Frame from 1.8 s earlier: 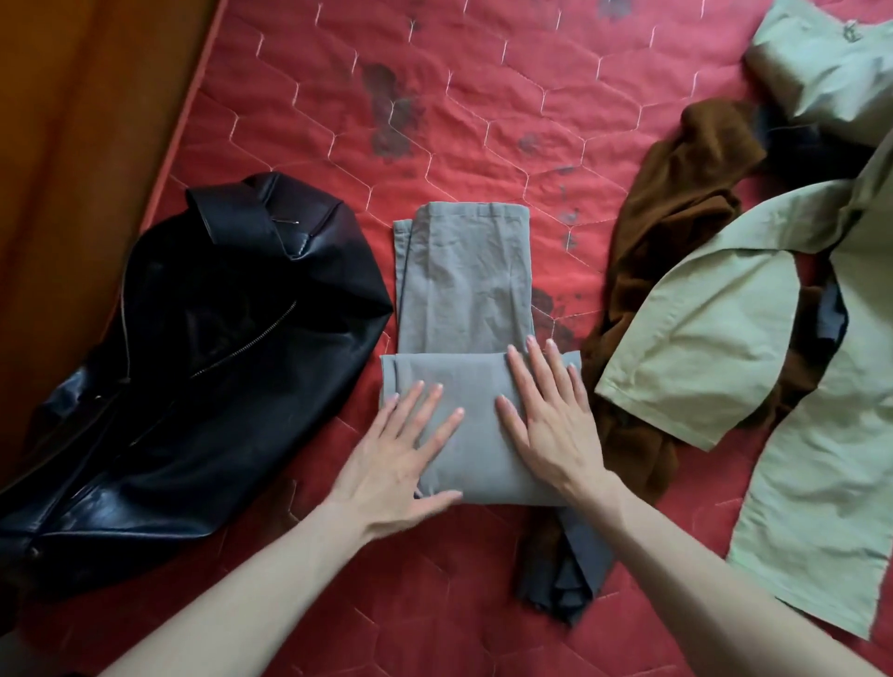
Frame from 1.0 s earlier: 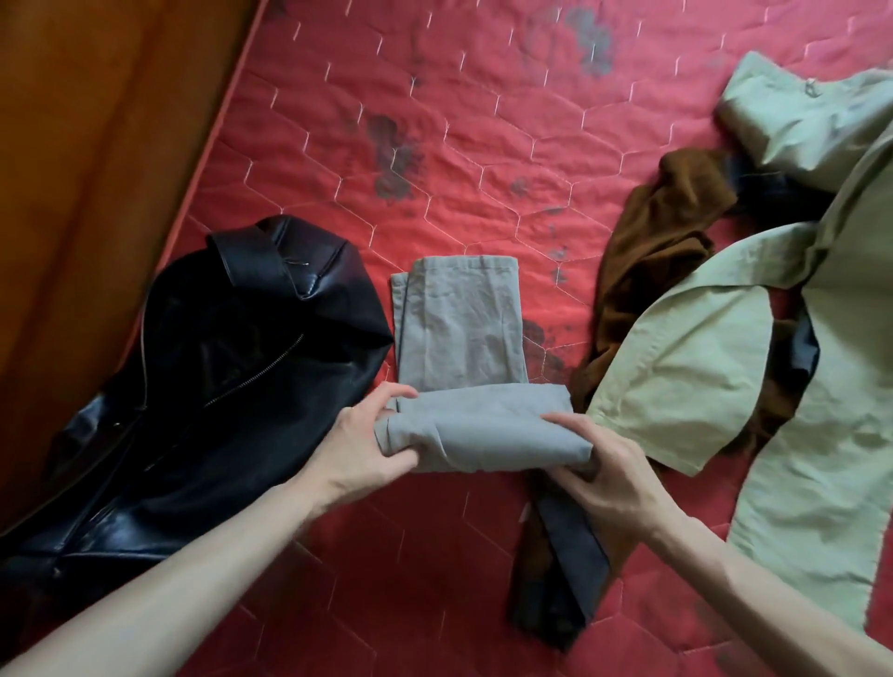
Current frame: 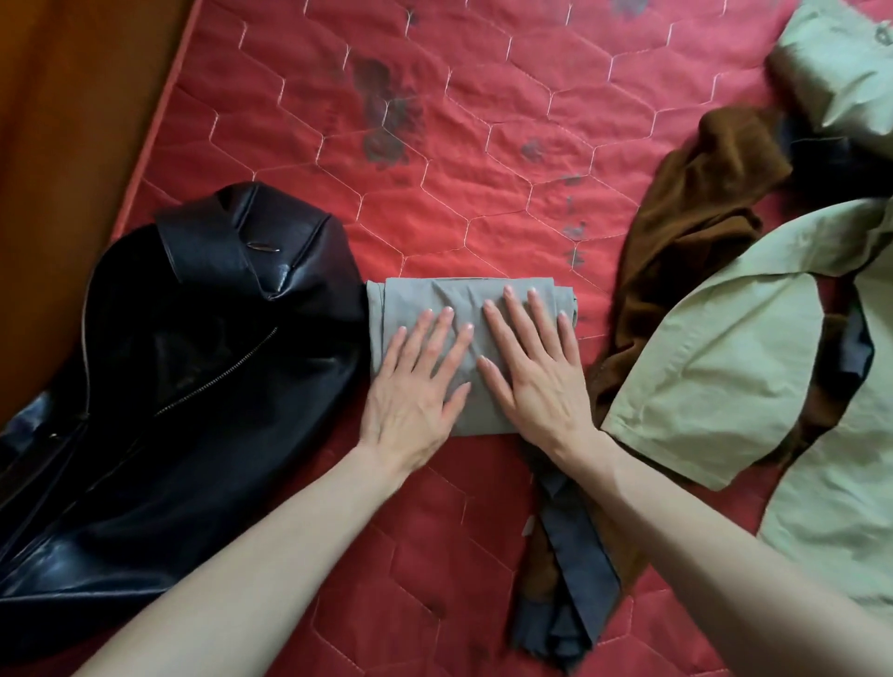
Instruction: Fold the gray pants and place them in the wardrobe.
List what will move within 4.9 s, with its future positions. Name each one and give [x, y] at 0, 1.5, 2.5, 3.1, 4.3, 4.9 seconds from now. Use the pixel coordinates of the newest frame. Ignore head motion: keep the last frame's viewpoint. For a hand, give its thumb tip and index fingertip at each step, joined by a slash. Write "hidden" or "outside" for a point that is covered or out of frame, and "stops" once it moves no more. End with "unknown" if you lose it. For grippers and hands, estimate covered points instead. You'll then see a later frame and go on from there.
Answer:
left hand: [462, 381]/[461, 325] [441, 336]/[414, 357] unknown
right hand: [486, 356]/[495, 304] [507, 345]/[540, 336] unknown

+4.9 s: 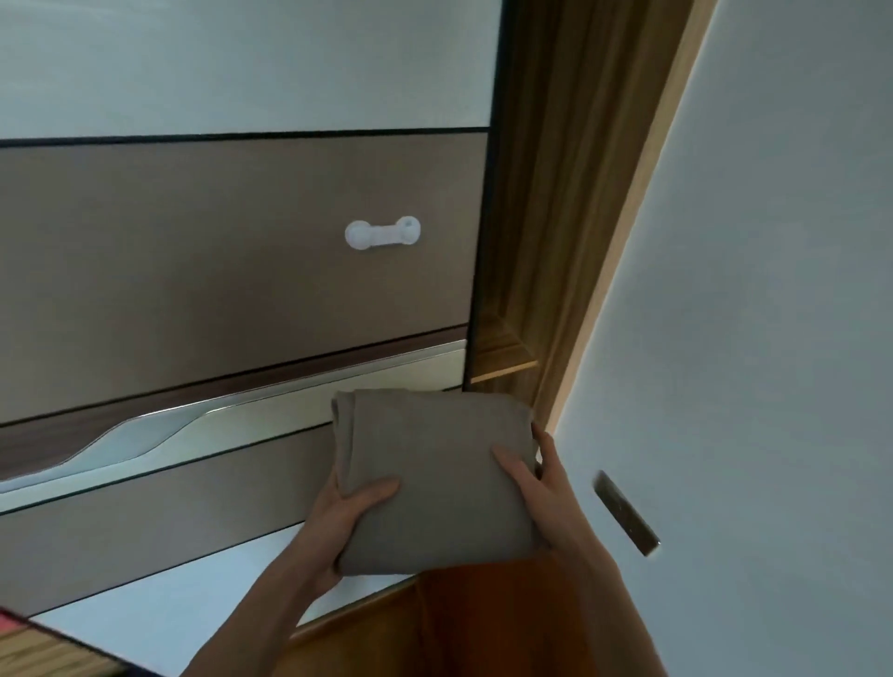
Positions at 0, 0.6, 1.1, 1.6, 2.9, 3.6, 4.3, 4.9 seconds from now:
light gray pants: [437, 482] [408, 431] [399, 420] [377, 427] [290, 466] [326, 455] [414, 409] [416, 342]
striped sliding wardrobe door: [230, 328] [230, 328] [221, 311] [193, 316] outside [185, 370] stops
left hand: [410, 490]/[388, 461] [380, 444]/[350, 421] [372, 433]/[343, 410] [352, 439]/[321, 415] [246, 488]/[221, 467] [285, 472]/[260, 451] [384, 410]/[357, 394] [384, 332]/[357, 332]
right hand: [498, 449]/[525, 416] [463, 316]/[494, 297] [444, 287]/[482, 256] [441, 276]/[454, 263] [300, 309]/[314, 296] [361, 351]/[375, 341] [454, 370]/[440, 402] [446, 328]/[456, 321]

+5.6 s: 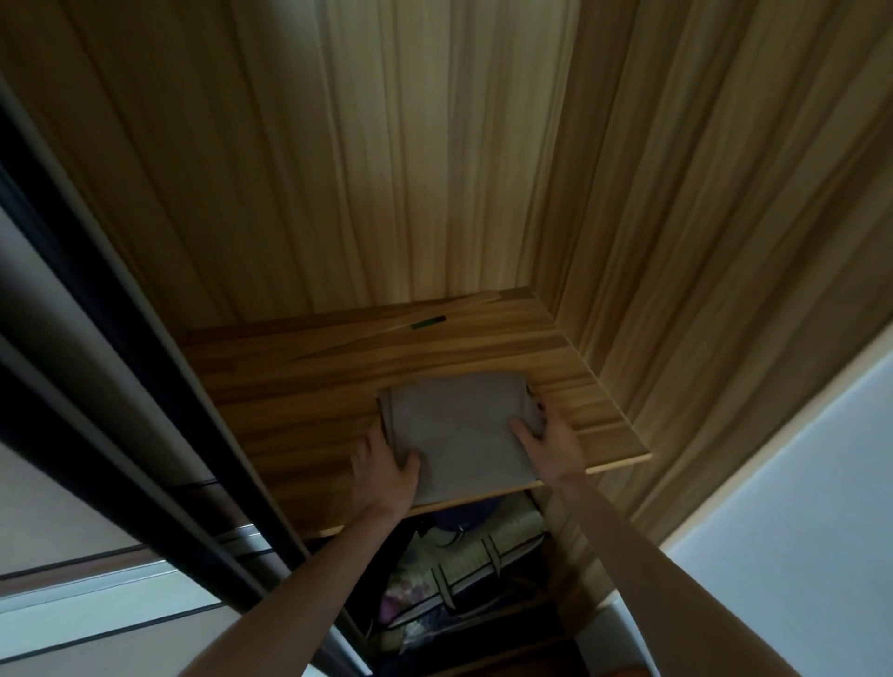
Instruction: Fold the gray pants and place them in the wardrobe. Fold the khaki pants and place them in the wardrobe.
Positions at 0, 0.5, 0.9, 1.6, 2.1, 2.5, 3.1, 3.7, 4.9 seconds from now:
left hand: [417, 452]/[383, 418] [451, 474]/[428, 429] [434, 466]/[417, 419] [393, 614]/[378, 495] outside/[485, 547] outside unknown
right hand: [513, 419]/[532, 394] [487, 455]/[501, 412] [486, 460]/[515, 403] [556, 629]/[621, 520] outside unknown

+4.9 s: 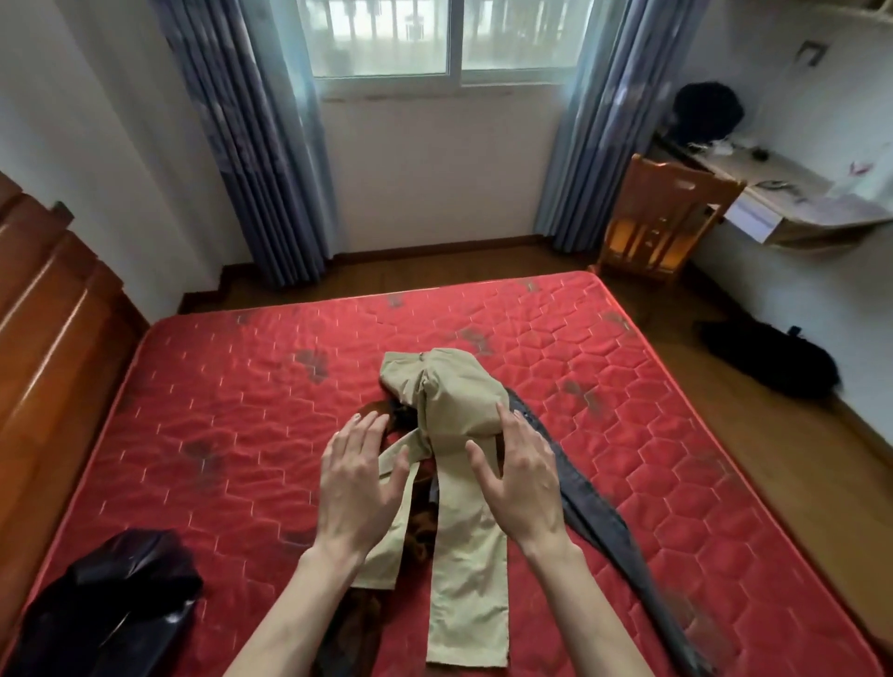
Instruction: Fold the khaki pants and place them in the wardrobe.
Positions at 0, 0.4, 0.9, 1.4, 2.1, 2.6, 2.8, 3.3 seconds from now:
khaki pants: [453, 461] [453, 461] [453, 461] [457, 429] [465, 491] [463, 502] [464, 500] [463, 468]
left hand: [402, 449]/[384, 419] [444, 398]/[428, 383] [440, 389]/[430, 377] [437, 388]/[433, 390] [460, 480]/[455, 486] [409, 443]/[389, 441] [408, 448]/[399, 446] [413, 414]/[415, 411]
right hand: [471, 441]/[503, 399] [489, 400]/[508, 373] [484, 398]/[497, 381] [478, 414]/[490, 400] [466, 433]/[479, 418] [474, 419]/[493, 403] [472, 415]/[481, 416] [500, 399]/[495, 399]

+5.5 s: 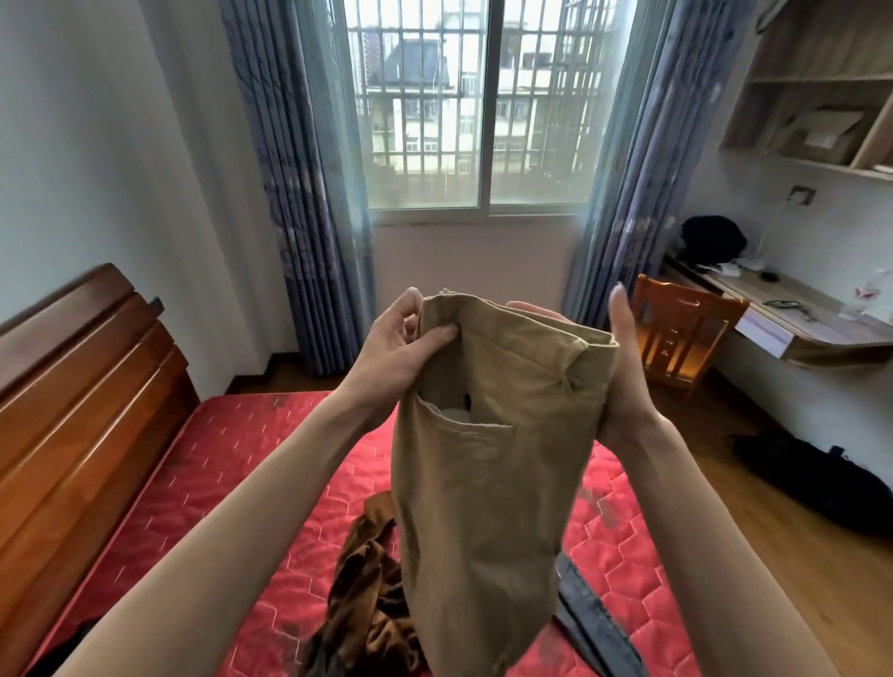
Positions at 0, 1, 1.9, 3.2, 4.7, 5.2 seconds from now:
khaki pants: [491, 482] [432, 361] [463, 492] [464, 651] [467, 663] [460, 614]
left hand: [456, 329]/[434, 334] [359, 180]/[369, 172] [431, 516]/[451, 481] outside outside outside
right hand: [599, 294]/[523, 318] [441, 189]/[459, 198] [502, 494]/[496, 490] outside outside outside

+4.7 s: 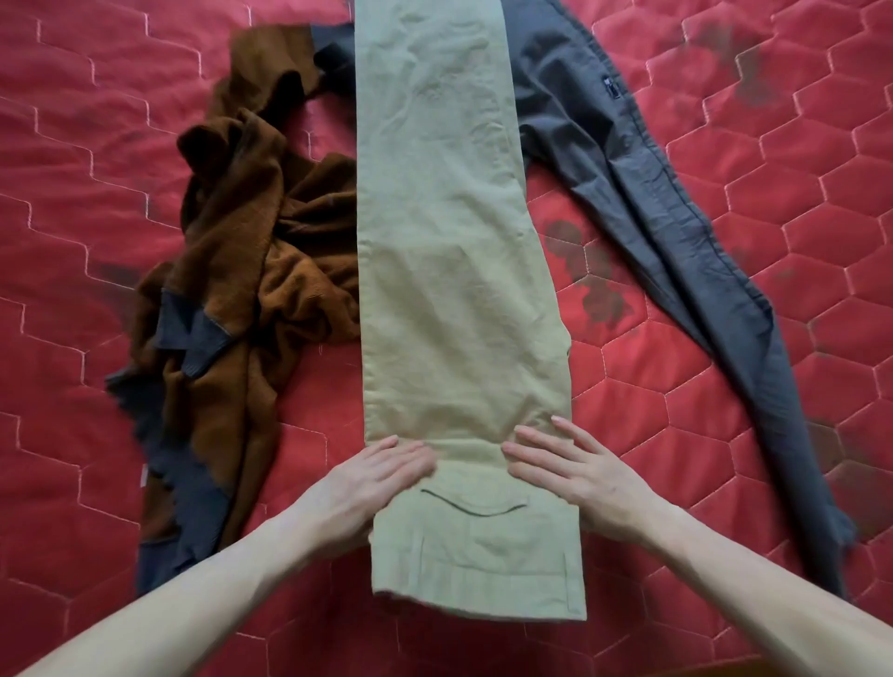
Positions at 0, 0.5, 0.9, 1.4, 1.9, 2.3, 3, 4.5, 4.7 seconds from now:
khaki pants: [460, 321] [448, 245] [450, 238] [450, 230] [446, 233] [452, 234] [449, 240] [450, 250] [449, 249]
left hand: [392, 486]/[433, 454] [380, 389]/[386, 410] [392, 376]/[389, 380] [462, 397]/[457, 342] [460, 397]/[456, 334] [361, 371]/[406, 345] [382, 413]/[413, 347] [440, 427]/[453, 371] [443, 429]/[454, 367]
right hand: [556, 472]/[512, 460] [527, 381]/[539, 407] [528, 361]/[547, 393] [473, 368]/[476, 319] [474, 361]/[493, 310] [570, 361]/[530, 329] [555, 362]/[514, 352] [512, 374]/[513, 329] [507, 372]/[514, 321]

